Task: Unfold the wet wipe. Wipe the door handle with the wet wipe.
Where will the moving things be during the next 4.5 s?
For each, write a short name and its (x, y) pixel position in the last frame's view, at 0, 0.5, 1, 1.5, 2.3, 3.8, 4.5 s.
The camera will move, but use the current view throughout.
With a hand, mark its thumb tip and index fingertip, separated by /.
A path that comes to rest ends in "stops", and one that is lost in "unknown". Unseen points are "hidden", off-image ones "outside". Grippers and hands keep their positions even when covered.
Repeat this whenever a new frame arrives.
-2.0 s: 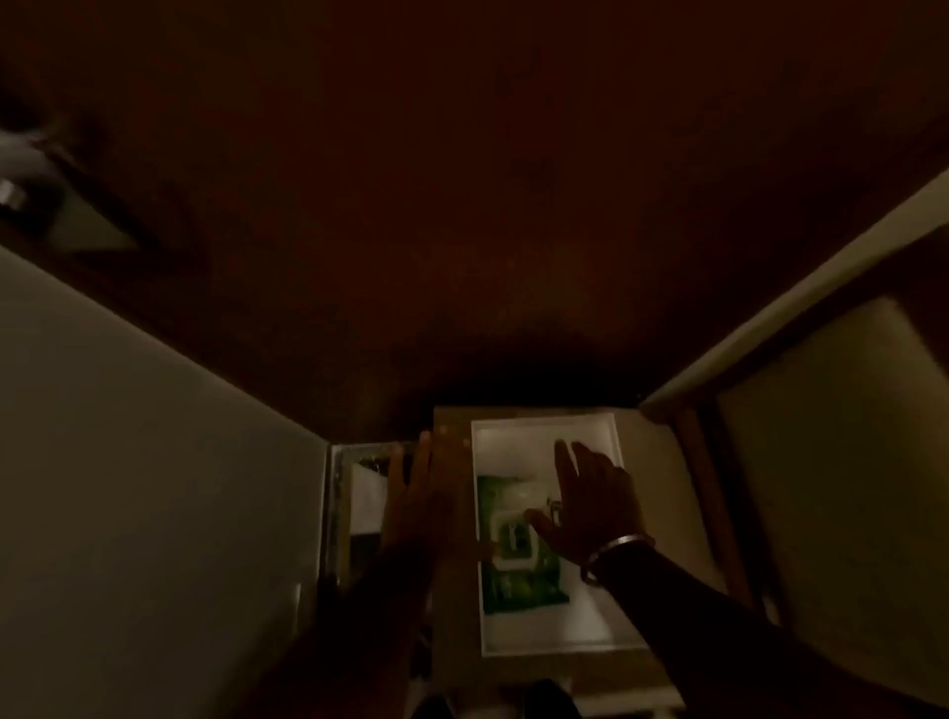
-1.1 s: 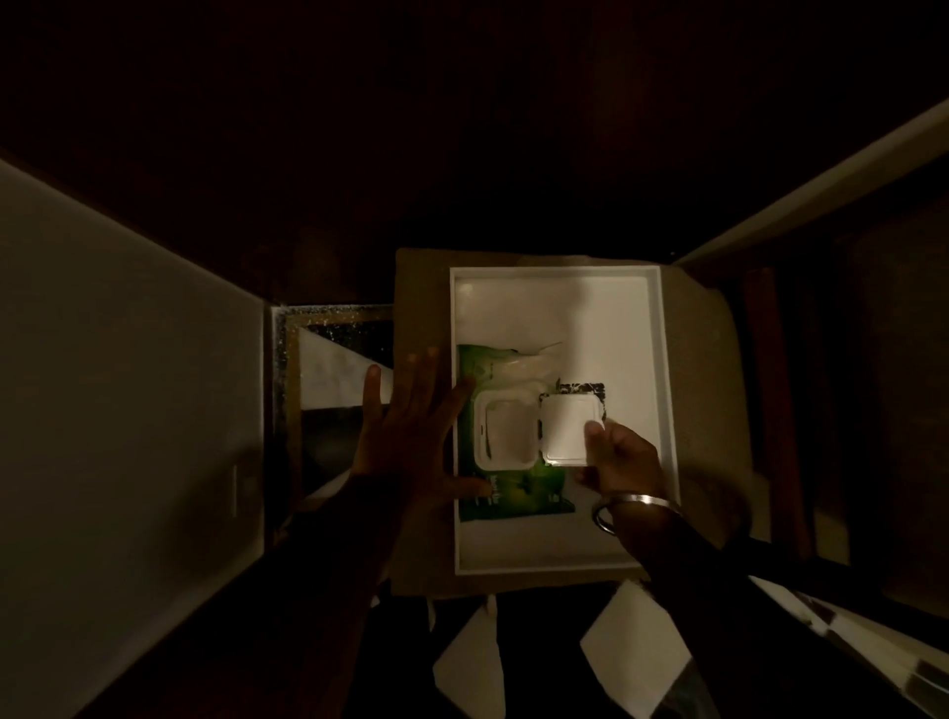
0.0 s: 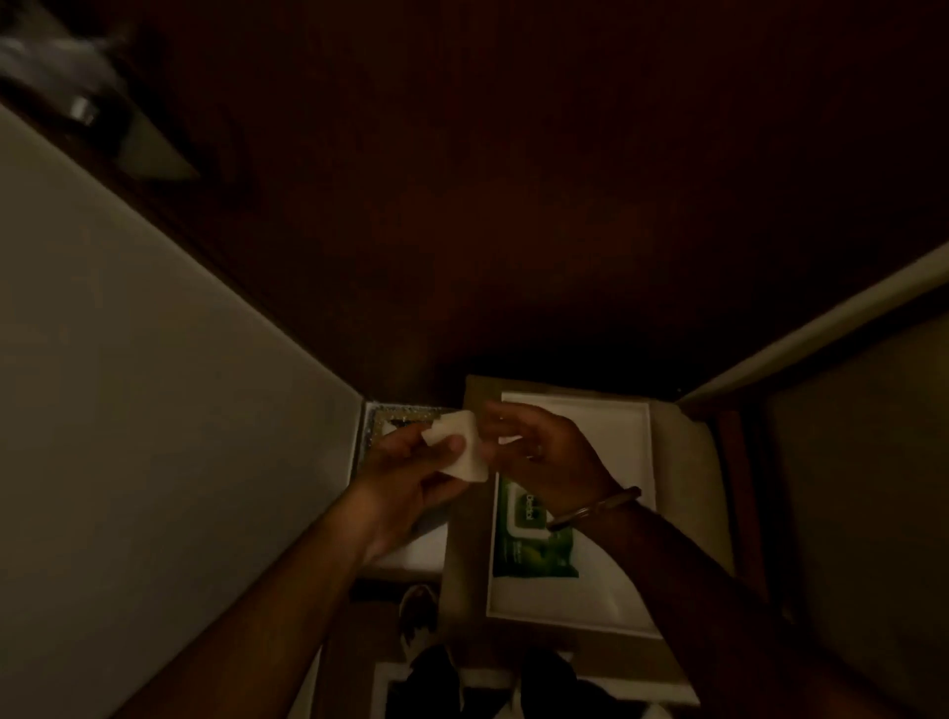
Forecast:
white wet wipe: (458, 445) (82, 189) outside outside (97, 86) (115, 92) (158, 113)
left hand: (458, 446)/(463, 430) outside/(81, 144) outside outside (34, 127)/(26, 64) (47, 129)/(58, 69) (122, 102)/(111, 95)
right hand: (483, 446)/(485, 402) (56, 185)/(90, 137) outside/(6, 268) unknown

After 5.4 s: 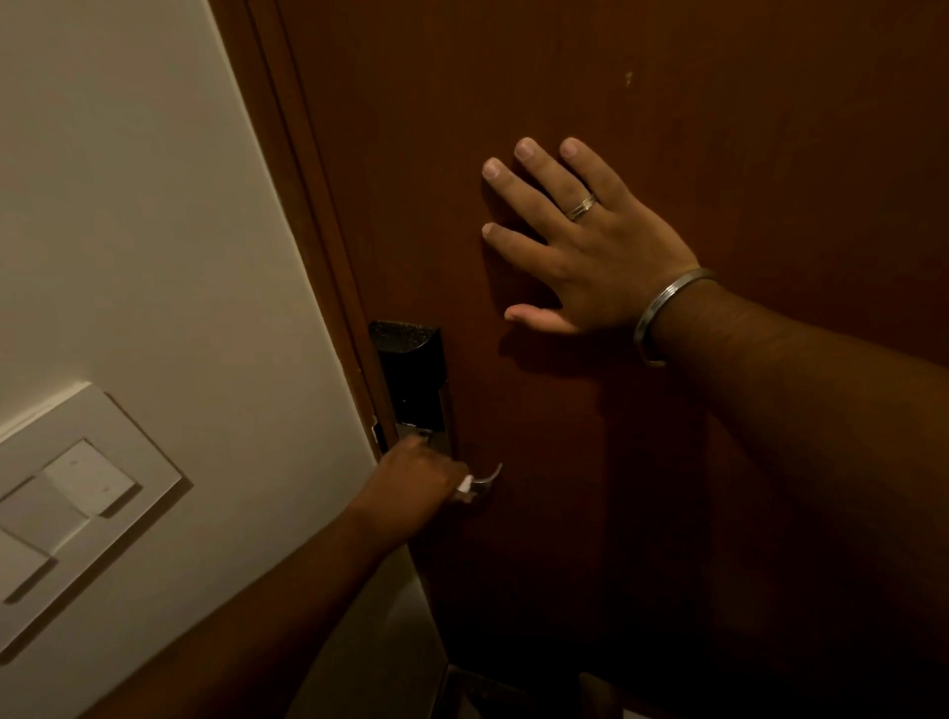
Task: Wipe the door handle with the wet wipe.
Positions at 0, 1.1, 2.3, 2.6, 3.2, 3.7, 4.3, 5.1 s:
white wet wipe: (466, 486) (504, 495) (431, 456) (427, 446) (421, 467) (433, 479) (399, 446) (440, 459)
left hand: (460, 492)/(460, 484) (515, 488)/(484, 489) (398, 487)/(418, 431) (406, 488)/(420, 440) (395, 500)/(416, 433) (397, 527)/(417, 477) (422, 492)/(442, 458) (478, 506)/(495, 479)

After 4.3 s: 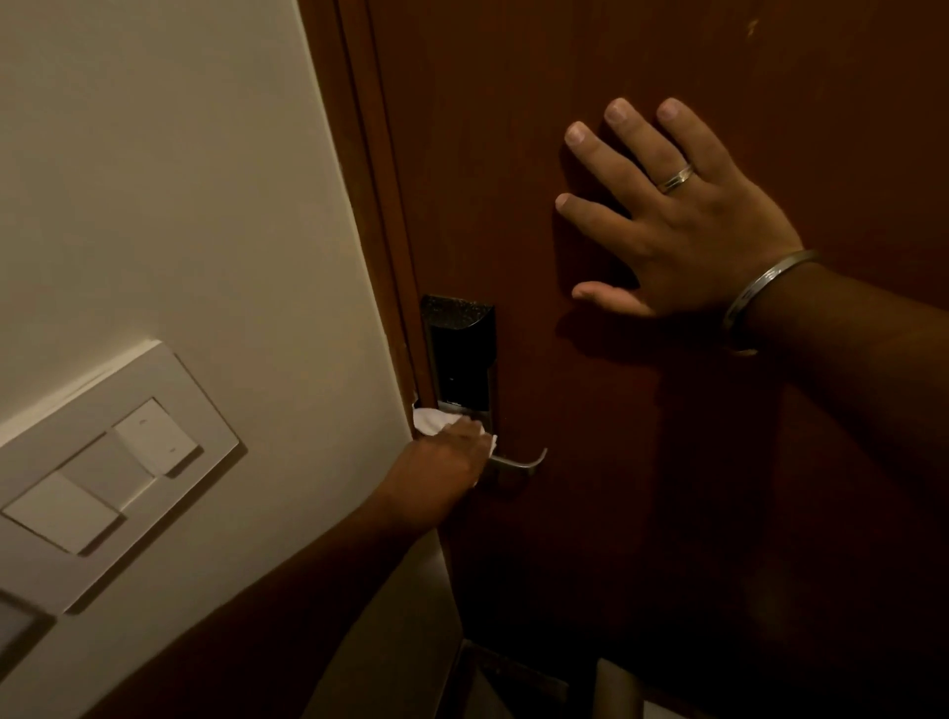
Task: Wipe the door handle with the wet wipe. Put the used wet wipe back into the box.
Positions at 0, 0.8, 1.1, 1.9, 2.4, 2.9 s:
white wet wipe: (442, 424) (483, 440) (469, 445) (668, 543) (757, 696) outside
left hand: (463, 472)/(485, 439) (520, 490)/(539, 464) (486, 472)/(501, 443) (639, 526)/(645, 495) (761, 676)/(727, 622) outside
right hand: (570, 279)/(573, 172) (573, 278)/(577, 169) (573, 280)/(575, 172) (595, 278)/(595, 197) (774, 698)/(764, 686) outside

